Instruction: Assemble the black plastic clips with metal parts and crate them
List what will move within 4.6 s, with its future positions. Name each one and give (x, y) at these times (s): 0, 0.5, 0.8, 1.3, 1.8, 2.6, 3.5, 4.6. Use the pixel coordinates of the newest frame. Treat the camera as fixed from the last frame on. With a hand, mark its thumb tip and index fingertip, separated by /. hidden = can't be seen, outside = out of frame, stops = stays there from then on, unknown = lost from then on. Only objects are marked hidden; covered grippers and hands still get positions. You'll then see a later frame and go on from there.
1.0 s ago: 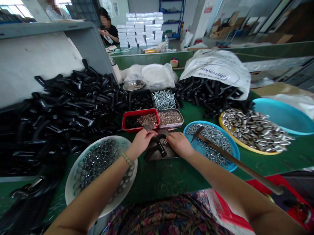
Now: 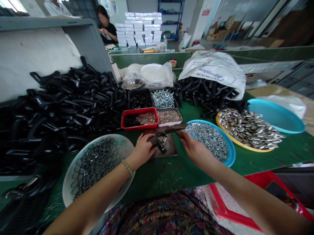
wooden-handled hammer: (201, 151) (205, 150) (226, 154) hidden hidden (227, 155) (227, 155) (188, 148)
left hand: (156, 147)/(158, 140) (155, 150)/(157, 140) (160, 143)/(161, 147) (163, 115)/(162, 116) (164, 109)/(165, 110) (154, 140)/(156, 140) (158, 141)/(155, 141) (156, 148)/(157, 147)
right hand: (180, 140)/(175, 132) (184, 139)/(180, 130) (200, 136)/(198, 129) (168, 114)/(168, 115) (170, 114)/(168, 114) (160, 131)/(159, 132) (193, 138)/(189, 134) (175, 138)/(169, 128)

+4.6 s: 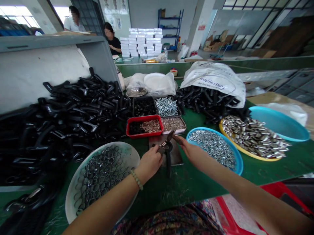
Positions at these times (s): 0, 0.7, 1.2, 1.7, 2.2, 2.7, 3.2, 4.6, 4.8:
wooden-handled hammer: (199, 159) (222, 162) (235, 165) (236, 167) stops
left hand: (162, 157)/(163, 156) (159, 127)/(159, 126) (173, 121)/(172, 123) (163, 143)/(163, 142) (160, 151)/(163, 147) (165, 150)/(164, 147) (167, 151)/(165, 150) (167, 150)/(166, 151) (165, 147)/(165, 147)

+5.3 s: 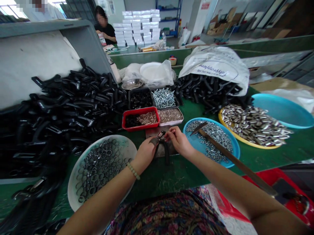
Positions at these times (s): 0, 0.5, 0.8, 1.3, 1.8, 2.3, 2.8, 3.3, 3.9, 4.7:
right hand: (168, 132)/(168, 133) (170, 129)/(171, 132) (175, 132)/(174, 127) (190, 140)/(188, 135) (207, 139)/(206, 135) (207, 139)/(206, 136) (210, 143)/(212, 139) (210, 143)/(212, 140) (209, 141)/(210, 137) (171, 129)/(170, 127)

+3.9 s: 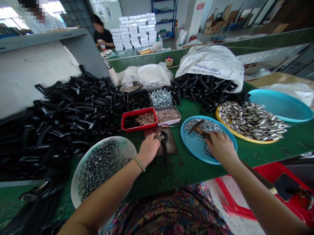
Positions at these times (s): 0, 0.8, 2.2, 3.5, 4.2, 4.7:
wooden-handled hammer: (225, 151) (222, 150) (222, 150) (225, 152) (182, 157) (223, 147)
small pink-handled pick tool: hidden (164, 126) (166, 130) (173, 142) stops
left hand: (160, 141)/(158, 142) (159, 143)/(159, 144) (155, 143)/(156, 140) (155, 151)/(155, 143) (151, 156)/(154, 150) (134, 119)/(134, 120)
right hand: (206, 138)/(207, 134) (169, 128)/(167, 126) (165, 125)/(168, 129) (200, 138)/(201, 129) (172, 146)/(166, 137) (206, 134)/(206, 125)

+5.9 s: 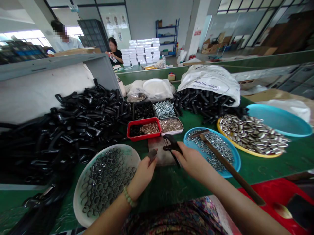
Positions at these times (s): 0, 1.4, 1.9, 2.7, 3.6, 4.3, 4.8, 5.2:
black two-handled clip assembly with metal joint: (172, 148) (20, 218) hidden hidden hidden hidden hidden hidden
silver screw: hidden hidden (170, 108) (159, 140) hidden (161, 160) (178, 155) (223, 152)
small black plastic knob: hidden hidden hidden (153, 138) (151, 166) (164, 169) (198, 164) (227, 159)
left hand: (156, 157)/(157, 152) (28, 211)/(20, 210) (146, 114)/(145, 113) (159, 141)/(158, 133) (153, 164)/(153, 155) (122, 154)/(120, 156) (181, 157)/(175, 148) (209, 152)/(211, 155)
right hand: (174, 150)/(174, 149) (163, 111)/(164, 110) (169, 109)/(169, 110) (160, 141)/(156, 139) (157, 166)/(155, 162) (168, 173)/(162, 169) (189, 167)/(181, 158) (230, 159)/(227, 153)

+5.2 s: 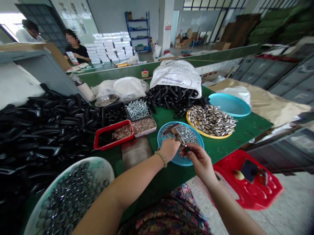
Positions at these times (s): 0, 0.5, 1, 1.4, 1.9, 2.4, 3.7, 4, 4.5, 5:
silver screw: (183, 144) (170, 148) (142, 164) (136, 159) (140, 153) (135, 153) (139, 161) (135, 161) hidden hidden
small black plastic knob: (186, 151) (173, 155) (145, 168) (144, 163) (146, 157) (139, 159) (144, 166) (143, 168) (142, 172) (136, 165)
small metal washer: hidden (165, 140) (141, 162) (140, 161) (143, 155) (136, 155) (140, 163) hidden hidden hidden
black plastic clip handle: hidden hidden hidden hidden hidden hidden (114, 169) (122, 169) (130, 168) (126, 166)
left hand: (178, 144)/(180, 147) (167, 142)/(167, 142) (143, 161)/(144, 157) (126, 158)/(135, 157) (91, 150)/(99, 147) unknown
right hand: (188, 150)/(187, 145) (174, 157)/(171, 152) (151, 172)/(143, 169) (144, 164)/(143, 159) (147, 158)/(146, 154) (141, 160)/(138, 156) (150, 169)/(139, 165) (147, 172)/(135, 167) (143, 170)/(140, 167) (134, 167)/(136, 159)

